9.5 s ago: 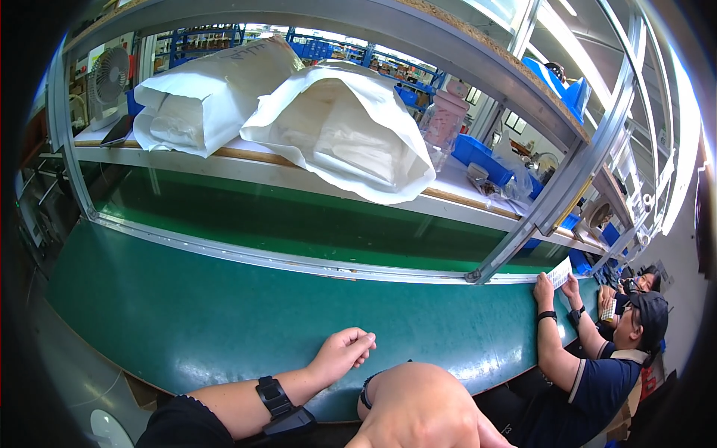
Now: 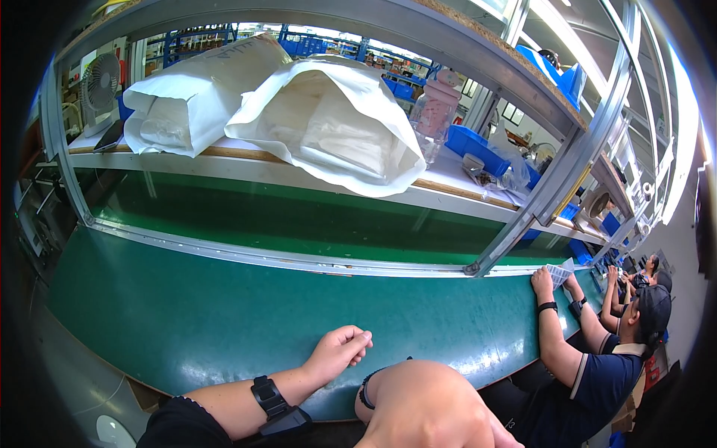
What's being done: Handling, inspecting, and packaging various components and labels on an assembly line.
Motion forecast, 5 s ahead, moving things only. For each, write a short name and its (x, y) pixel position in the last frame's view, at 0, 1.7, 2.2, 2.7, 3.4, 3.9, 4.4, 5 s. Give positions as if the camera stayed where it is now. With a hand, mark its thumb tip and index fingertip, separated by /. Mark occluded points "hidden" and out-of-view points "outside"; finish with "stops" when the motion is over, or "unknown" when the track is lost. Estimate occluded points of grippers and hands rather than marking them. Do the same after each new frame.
right hand: (533, 445)/outside (528, 444)/outside (525, 447)/outside (531, 444)/outside (548, 440)/outside (479, 180)/(481, 179) (481, 179)/(483, 180) (482, 180)/(487, 184)

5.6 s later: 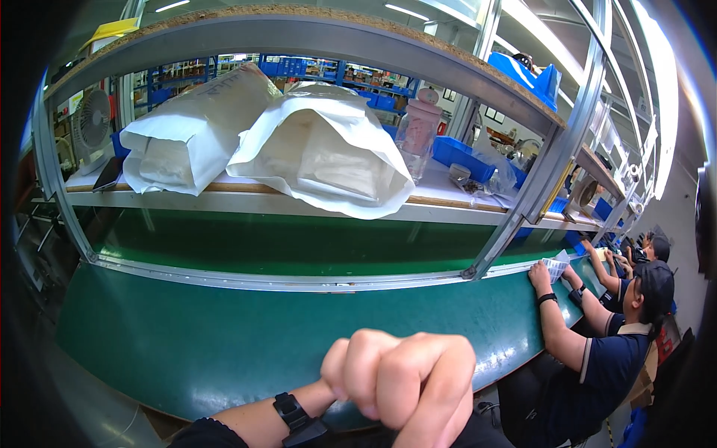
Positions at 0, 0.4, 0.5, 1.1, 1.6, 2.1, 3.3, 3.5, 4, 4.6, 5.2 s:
right hand: outside outside outside outside (416, 416)/(392, 403) (476, 190)/(478, 187) (474, 192)/(475, 189) (475, 191)/(476, 189) (474, 192)/(475, 190) (474, 190)/(474, 189) (478, 196)/(473, 193)

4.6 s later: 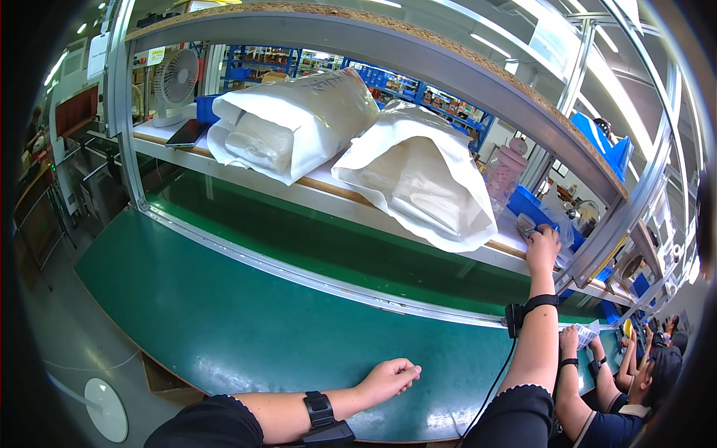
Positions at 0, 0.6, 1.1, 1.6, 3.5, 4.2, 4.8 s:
right hand: (531, 241)/(532, 240) (541, 249)/(537, 245) outside outside outside outside (529, 397)/(530, 397)

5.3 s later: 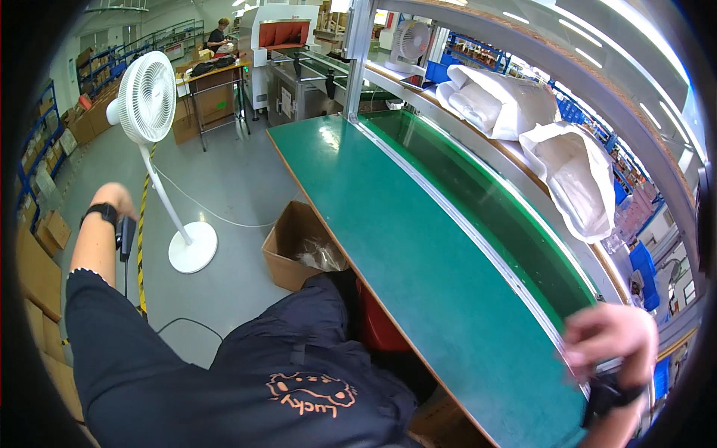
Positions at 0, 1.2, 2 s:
left hand: (137, 220)/(127, 220) (488, 309)/(477, 318) (476, 299)/(468, 308)
right hand: (576, 364)/(574, 366) (350, 348)/(342, 346) (333, 350)/(334, 349)

